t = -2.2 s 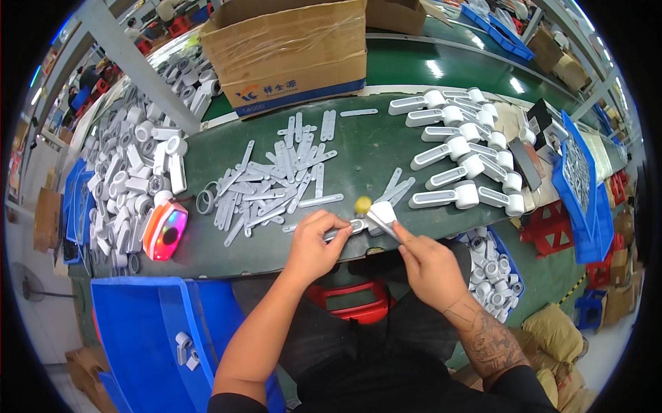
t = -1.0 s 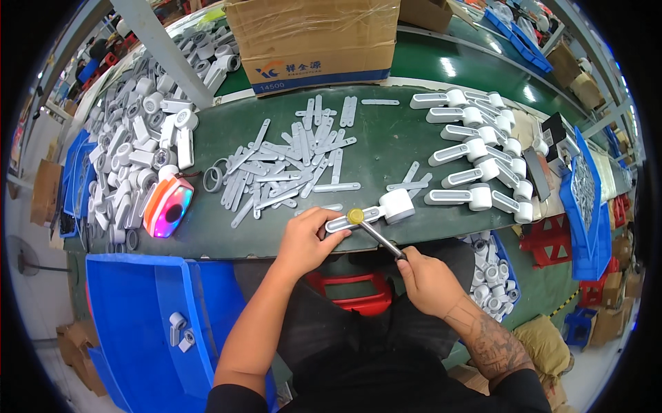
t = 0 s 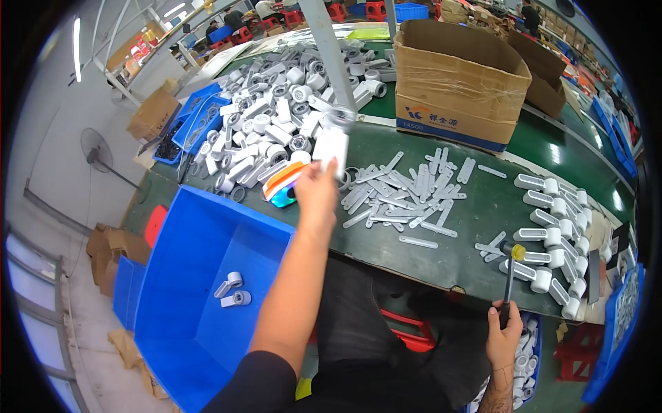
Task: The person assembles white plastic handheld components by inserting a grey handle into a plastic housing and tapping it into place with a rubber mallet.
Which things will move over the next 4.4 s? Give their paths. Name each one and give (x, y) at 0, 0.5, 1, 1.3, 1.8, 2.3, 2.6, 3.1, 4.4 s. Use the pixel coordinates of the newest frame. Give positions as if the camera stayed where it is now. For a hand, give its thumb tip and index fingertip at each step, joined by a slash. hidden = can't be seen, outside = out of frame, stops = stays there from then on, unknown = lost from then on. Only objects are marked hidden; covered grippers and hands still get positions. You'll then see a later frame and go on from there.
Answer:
yellow-headed mallet: (510, 281) (527, 304) (534, 332) (541, 314) (528, 333) (553, 309) (501, 224) (533, 200) (511, 254)
white plastic housing: (546, 235) (546, 235) (546, 235) (546, 235) (546, 235) (509, 274) (444, 307) (476, 294) (499, 273)
white plastic housing: (542, 257) (542, 257) (542, 257) (542, 257) (541, 253) (513, 257) (439, 284) (476, 267) (490, 245)
white plastic housing: (529, 274) (529, 274) (526, 275) (530, 270) (526, 266) (493, 245) (412, 277) (454, 254) (494, 224)
left hand: (333, 157)/(331, 163) (411, 166)/(405, 156) (503, 277)/(510, 264) (513, 278)/(517, 263) (514, 270)/(518, 255) (486, 244)/(481, 255) (392, 272)/(403, 289) (441, 243)/(453, 271) (468, 233)/(473, 222)
right hand: (493, 309)/(495, 308) (511, 327)/(516, 317) (514, 342)/(515, 342) (519, 324)/(520, 324) (509, 343)/(509, 345) (527, 319)/(530, 314) (491, 256)/(497, 250) (515, 231)/(519, 223) (517, 270)/(526, 257)

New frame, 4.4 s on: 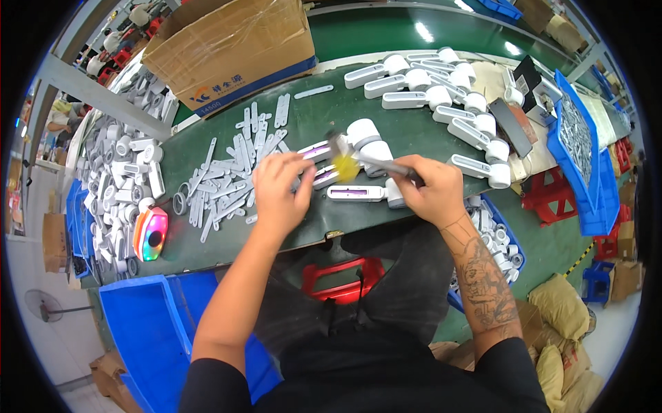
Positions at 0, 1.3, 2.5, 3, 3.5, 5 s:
yellow-headed mallet: (374, 164) (386, 153) (359, 177) (351, 178) (348, 175) (346, 215)
white plastic housing: (372, 192) (373, 190) (342, 208) (340, 207) (346, 205) (348, 204)
grey plastic strip: hidden hidden (292, 163) (301, 198) (324, 211) (320, 210)
left hand: (312, 172)/(310, 159) (276, 196)/(272, 190) (284, 163)/(289, 159) (298, 207)/(305, 194) (333, 213)/(335, 204) (317, 225)/(310, 209)
right hand: (394, 176)/(396, 157) (383, 180)/(398, 161) (358, 208)/(370, 184) (355, 208)/(365, 185) (353, 209)/(363, 182) (377, 251)/(367, 216)

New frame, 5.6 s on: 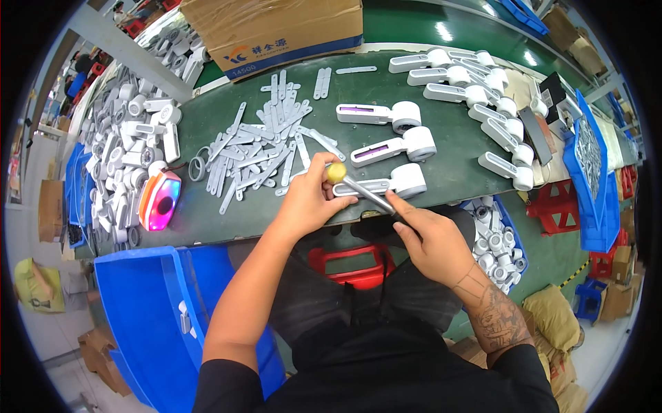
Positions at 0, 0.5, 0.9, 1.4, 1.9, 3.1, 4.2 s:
yellow-headed mallet: (363, 191) (394, 201) (437, 175) (441, 178) (450, 197) (447, 181) (403, 120)
white plastic housing: (385, 185) (384, 184) (385, 183) (355, 173) (120, 154) hidden hidden
white plastic housing: (395, 147) (395, 147) (395, 147) (395, 147) (395, 147) (395, 147) (385, 163)
grey plastic strip: (361, 187) (359, 188) (365, 185) (336, 183) hidden hidden hidden
grey plastic strip: hidden hidden hidden hidden hidden (319, 140) (362, 165)
left hand: (353, 201)/(336, 164) (351, 201)/(336, 173) (354, 198)/(370, 177) (325, 205)/(327, 179) (124, 160)/(123, 164) (321, 149)/(317, 140) (375, 165)/(373, 154)
right hand: (397, 231)/(385, 196) (421, 231)/(415, 195) (446, 218)/(447, 188) (445, 217)/(445, 190) (451, 225)/(453, 202) (440, 207)/(444, 197) (396, 159)/(412, 149)

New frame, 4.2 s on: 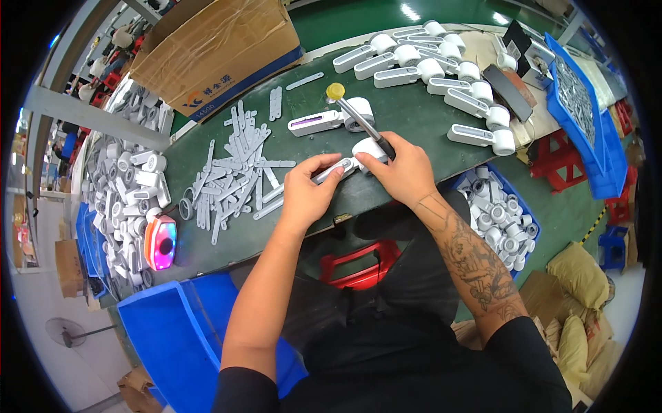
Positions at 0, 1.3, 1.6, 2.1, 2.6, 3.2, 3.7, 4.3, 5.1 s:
yellow-headed mallet: (359, 118) (378, 171) (377, 159) (363, 181) (340, 190) (365, 174) (362, 182) (363, 176) (411, 166)
white plastic housing: (351, 164) (357, 164) (352, 167) (353, 168) (356, 164) (353, 168) (356, 166) (346, 170) (165, 183)
grey plastic strip: (330, 171) (339, 177) (332, 178) (332, 180) (337, 175) (334, 177) (334, 176) (329, 179) (165, 199)
left hand: (341, 168)/(339, 159) (346, 174)/(343, 169) (334, 182)/(322, 170) (333, 194)/(321, 185) (333, 192)/(310, 166) (334, 192)/(311, 168) (333, 192)/(312, 169) (330, 191)/(315, 184) (163, 209)/(161, 204)
right hand: (359, 158)/(377, 143) (407, 200)/(396, 166) (406, 195)/(393, 162) (397, 211)/(379, 179) (376, 219)/(354, 189) (399, 206)/(383, 173) (395, 212)/(377, 181) (391, 213)/(382, 178) (424, 201)/(420, 173)

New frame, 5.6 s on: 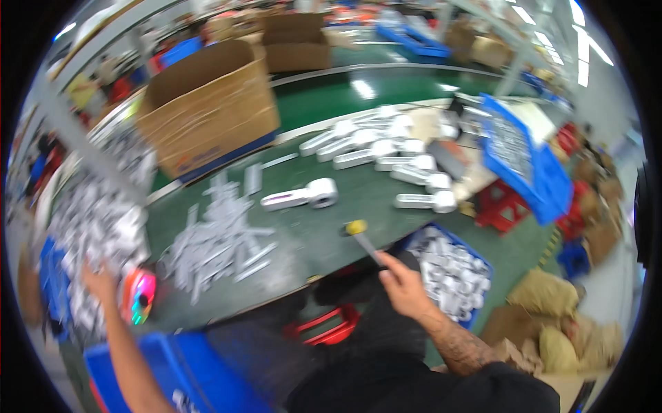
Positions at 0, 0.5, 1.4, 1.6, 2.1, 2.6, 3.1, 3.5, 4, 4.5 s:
yellow-headed mallet: (368, 247) (355, 240) (377, 212) (364, 165) (346, 178) (347, 199) (337, 206) (338, 202) (338, 202) (355, 239)
white plastic housing: (302, 196) (302, 196) (302, 196) (302, 196) (327, 211) (331, 231) (327, 233) (333, 226) stops
grey plastic strip: (279, 160) (279, 160) (279, 160) (279, 160) (279, 160) (279, 160) (292, 158) (315, 224) (320, 232) (318, 233)
left hand: (107, 256)/(96, 248) (106, 238)/(93, 171) (215, 215)/(143, 117) (213, 216)/(173, 159) (246, 225)/(243, 219) (262, 206)/(259, 206) (294, 163)/(291, 160) (311, 233)/(314, 223) (323, 240)/(322, 234) (324, 242)/(320, 238)
right hand: (386, 273)/(382, 252) (375, 264)/(370, 242) (371, 230)/(377, 218) (349, 195)/(359, 182) (343, 210)/(351, 191) (343, 233)/(350, 214) (336, 239)/(345, 219) (338, 237)/(346, 216) (340, 235)/(345, 213) (380, 262)/(372, 239)

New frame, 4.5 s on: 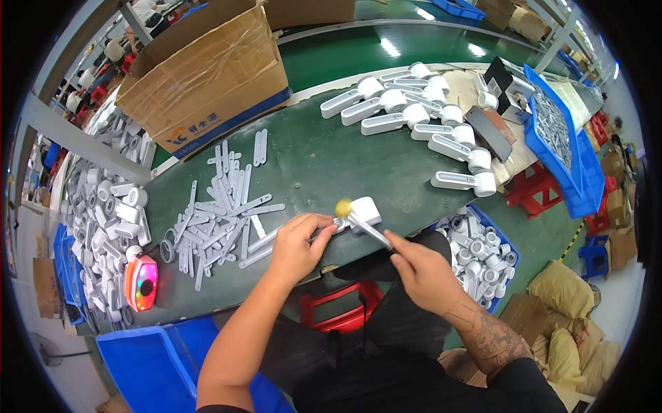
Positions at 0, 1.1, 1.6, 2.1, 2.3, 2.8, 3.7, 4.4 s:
yellow-headed mallet: (370, 229) (345, 236) (345, 236) (473, 215) (473, 181) (478, 139) (436, 145) (378, 167)
white plastic housing: (343, 220) (328, 231) (324, 231) (160, 197) (135, 206) (155, 197) stops
white plastic housing: (467, 182) (467, 182) (467, 182) (467, 182) (467, 182) (465, 178) (408, 189) (355, 210)
white plastic housing: (461, 153) (461, 153) (461, 153) (461, 153) (461, 153) (461, 153) (395, 169) (321, 195)
grey plastic strip: (324, 228) (305, 240) (302, 241) (152, 213) hidden hidden hidden hidden
left hand: (333, 229)/(328, 225) (317, 247)/(302, 217) (315, 245)/(304, 223) (163, 212)/(153, 213) (142, 226)/(129, 215) (302, 228)/(294, 207) (385, 208)/(374, 192) (269, 207)/(273, 212)
right hand: (399, 257)/(390, 230) (374, 265)/(362, 236) (375, 261)/(362, 235) (465, 241)/(469, 223) (471, 205)/(475, 195) (470, 161)/(485, 149) (426, 169)/(435, 161) (369, 204)/(378, 184)

